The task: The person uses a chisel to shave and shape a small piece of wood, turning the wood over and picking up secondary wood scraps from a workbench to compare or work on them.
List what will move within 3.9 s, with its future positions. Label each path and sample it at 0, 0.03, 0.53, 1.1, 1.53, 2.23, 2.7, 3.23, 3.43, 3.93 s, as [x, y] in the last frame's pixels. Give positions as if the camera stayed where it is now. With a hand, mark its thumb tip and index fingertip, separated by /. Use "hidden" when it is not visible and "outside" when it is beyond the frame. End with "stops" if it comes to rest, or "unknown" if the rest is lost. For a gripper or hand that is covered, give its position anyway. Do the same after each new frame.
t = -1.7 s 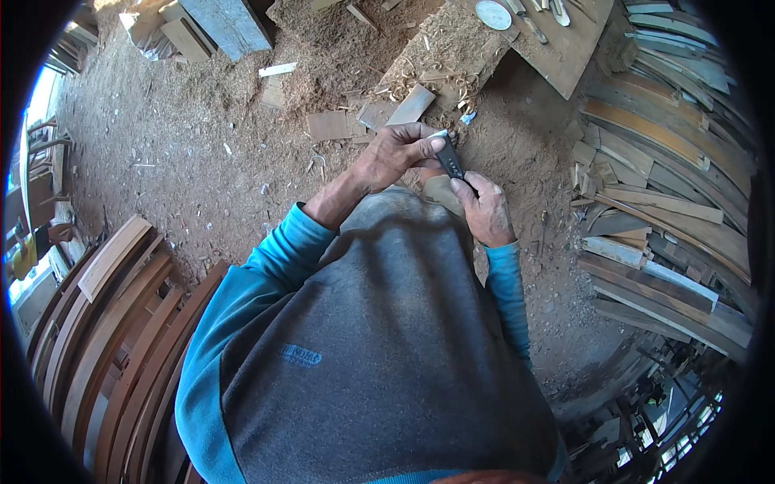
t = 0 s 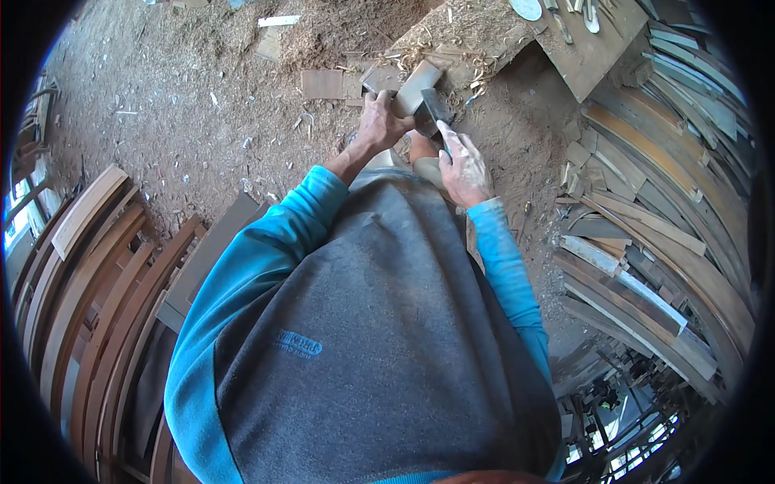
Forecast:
dark-handled chisel: [441, 122] [439, 122] [449, 107] [451, 101] [471, 88] [536, 119] [577, 147] [578, 147] [580, 152] [577, 159]
gray sharpening stone: [417, 88] [417, 90] [412, 96] [411, 97] [408, 95] outside outside outside stops
left hand: [410, 122]/[392, 95] [408, 124]/[392, 96] [407, 124]/[389, 100] [409, 123]/[392, 101] [404, 121]/[388, 100] outside outside outside outside outside
right hand: [445, 152]/[444, 122] [445, 152]/[442, 122] [461, 135]/[448, 113] [460, 127]/[447, 105] [478, 114]/[474, 89] [532, 126]/[533, 129] [577, 141]/[570, 137] [578, 143]/[573, 138] [581, 147]/[575, 142] [578, 156]/[574, 150]

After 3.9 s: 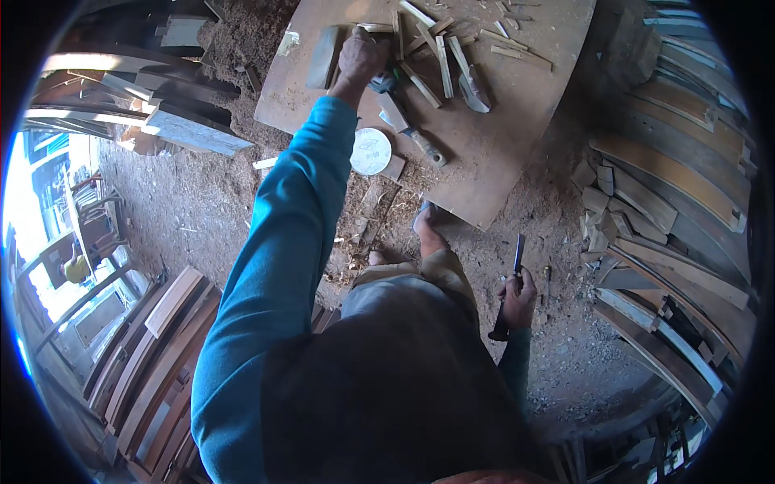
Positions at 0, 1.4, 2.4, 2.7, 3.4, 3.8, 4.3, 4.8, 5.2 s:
dark-handled chisel: [513, 281] [511, 273] [512, 269] [506, 269] [359, 326] [355, 332] [347, 329] [348, 313] [344, 323]
flat narrow wood strip: [460, 60] [461, 59] [426, 47] [377, 126] [340, 292] [342, 282] [351, 267] stops
short pale wood stick: [377, 28] [358, 57] [358, 57] [358, 57] hidden hidden hidden hidden hidden
curved white scrap: [473, 93] [478, 95] [495, 69] [495, 69] hidden hidden hidden hidden hidden
left hand: [387, 41]/[369, 36] [458, 66]/[456, 43] [405, 71]/[401, 64] [366, 160]/[375, 155] [339, 307]/[349, 297] [344, 298]/[348, 278] [350, 283]/[355, 265] [347, 289]/[355, 277] [347, 286]/[354, 272]
right hand: [513, 278]/[514, 268] [506, 278]/[505, 277] [508, 278]/[502, 272] [497, 290]/[493, 277] [360, 351]/[372, 333] [358, 355]/[364, 339] [346, 351]/[356, 336] [346, 329]/[353, 315] [344, 340]/[351, 327]

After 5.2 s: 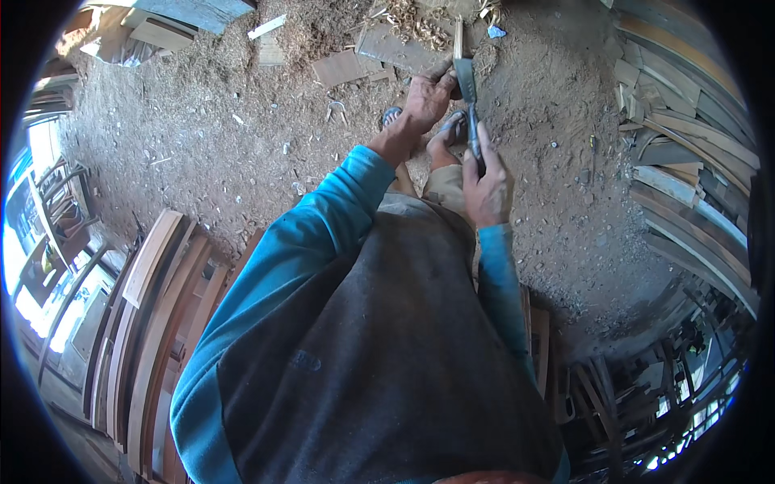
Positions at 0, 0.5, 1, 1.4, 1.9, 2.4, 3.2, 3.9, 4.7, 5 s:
dark-handled chisel: [472, 114] [480, 70] [478, 123] [475, 130] [475, 115] [476, 119] [488, 99] [474, 111] [485, 106] [472, 127]
left hand: [454, 74]/[456, 61] [457, 74]/[458, 59] [457, 78]/[464, 69] [460, 79]/[460, 62] [458, 81]/[459, 66] [458, 79]/[459, 68] [456, 71]/[461, 60] [455, 77]/[456, 61] [451, 76]/[461, 77] [455, 72]/[454, 56]
right hand: [471, 149]/[484, 120] [477, 101]/[486, 78] [474, 158]/[488, 131] [473, 166]/[486, 138] [471, 147]/[483, 121] [475, 151]/[487, 124] [484, 134]/[495, 108] [471, 142]/[483, 117] [475, 139]/[492, 122] [472, 165]/[484, 136]

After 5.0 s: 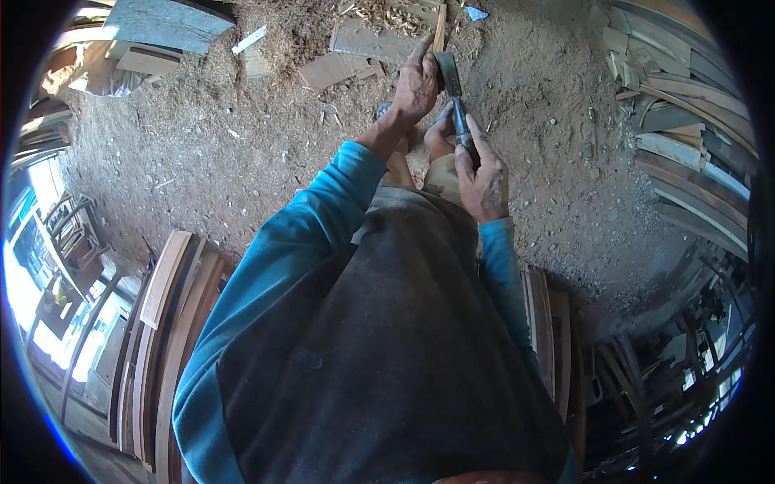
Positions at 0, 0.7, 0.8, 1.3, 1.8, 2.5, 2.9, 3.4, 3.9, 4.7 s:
dark-handled chisel: [458, 108] [459, 72] [451, 102] [451, 65] [455, 77] [460, 45] [456, 98] [462, 46] [477, 57] [457, 12]
flat narrow wood strip: [440, 30] [438, 34] [441, 31] [442, 30] [443, 29] [446, 35] [440, 28] [445, 38] [441, 59] [443, 67]
left hand: [433, 55]/[432, 40] [432, 58]/[433, 44] [431, 60]/[433, 46] [433, 54]/[436, 38] [434, 56]/[434, 41] [442, 55]/[440, 40] [433, 58]/[435, 40] [438, 55]/[444, 44] [444, 93]/[453, 89] [420, 96]/[427, 95]
right hand: [463, 147]/[472, 116] [459, 105]/[469, 79] [456, 130]/[464, 101] [449, 102]/[458, 76] [452, 111]/[461, 85] [458, 74]/[467, 53] [460, 129]/[468, 99] [463, 72]/[470, 51] [453, 91]/[461, 90] [470, 55]/[482, 32]

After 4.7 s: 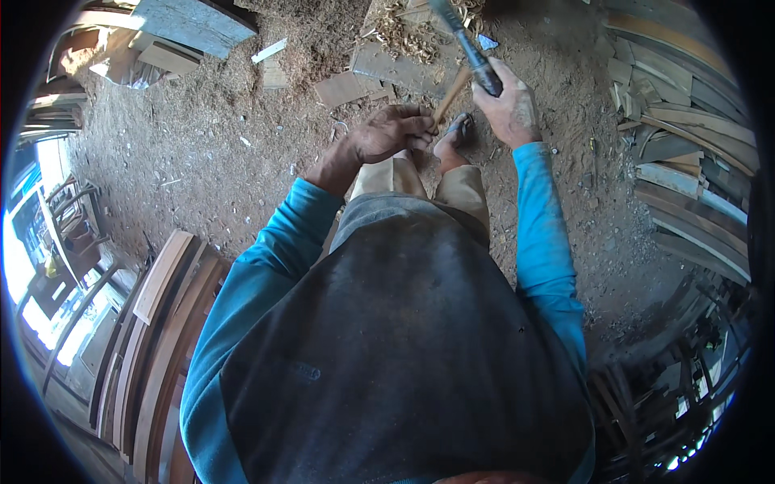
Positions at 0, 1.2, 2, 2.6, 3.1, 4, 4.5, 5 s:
dark-handled chisel: [467, 44] [462, 113] [462, 107] [456, 102] [471, 59] [460, 106] stops
flat narrow wood strip: [452, 94] [452, 51] [453, 49] [447, 45] [456, 44] [434, 55] [441, 58] [442, 55]
left hand: [429, 121]/[435, 120] [449, 87]/[450, 74] [448, 81]/[453, 78] [443, 77]/[445, 68] [449, 76]/[445, 62] [428, 78]/[416, 82] [434, 67]/[439, 58] [441, 70]/[438, 56]
right hand: [477, 85]/[489, 63] [463, 136]/[472, 113] [461, 141]/[470, 115] [453, 134]/[466, 108] [468, 85]/[477, 67] [463, 141]/[470, 113] [463, 137]/[472, 111] [457, 140]/[469, 116]

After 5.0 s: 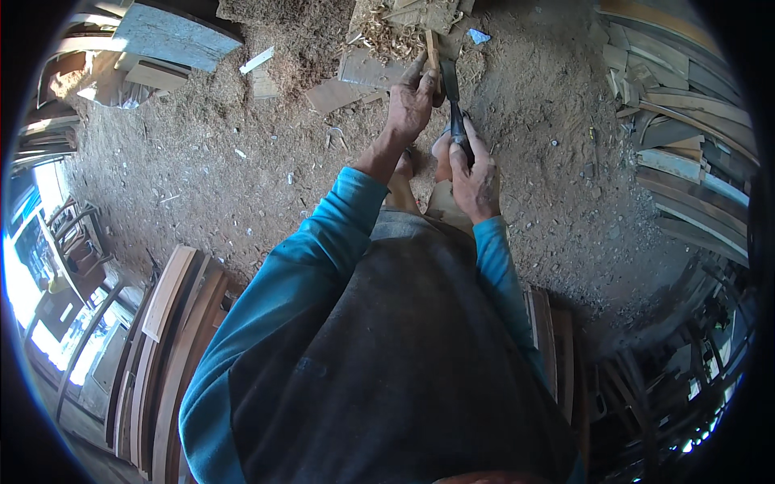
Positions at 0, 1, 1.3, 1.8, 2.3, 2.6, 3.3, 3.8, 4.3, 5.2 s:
dark-handled chisel: [455, 110] [441, 97] [439, 119] [447, 92] [460, 105] [453, 112] [453, 122] [446, 111] [449, 123] [466, 92]
left hand: [434, 72]/[429, 57] [433, 80]/[437, 65] [431, 81]/[436, 64] [437, 84]/[435, 66] [434, 78]/[442, 71] [436, 79]/[442, 72] [439, 84]/[437, 68] [433, 79]/[430, 62] stops
right hand: [455, 147]/[466, 120] [441, 132]/[451, 107] [437, 145]/[450, 118] [447, 116]/[457, 96] [456, 147]/[475, 120] [449, 156]/[462, 133] [454, 158]/[467, 132] [444, 154]/[459, 123] [453, 159]/[462, 131] [466, 127]/[469, 107]

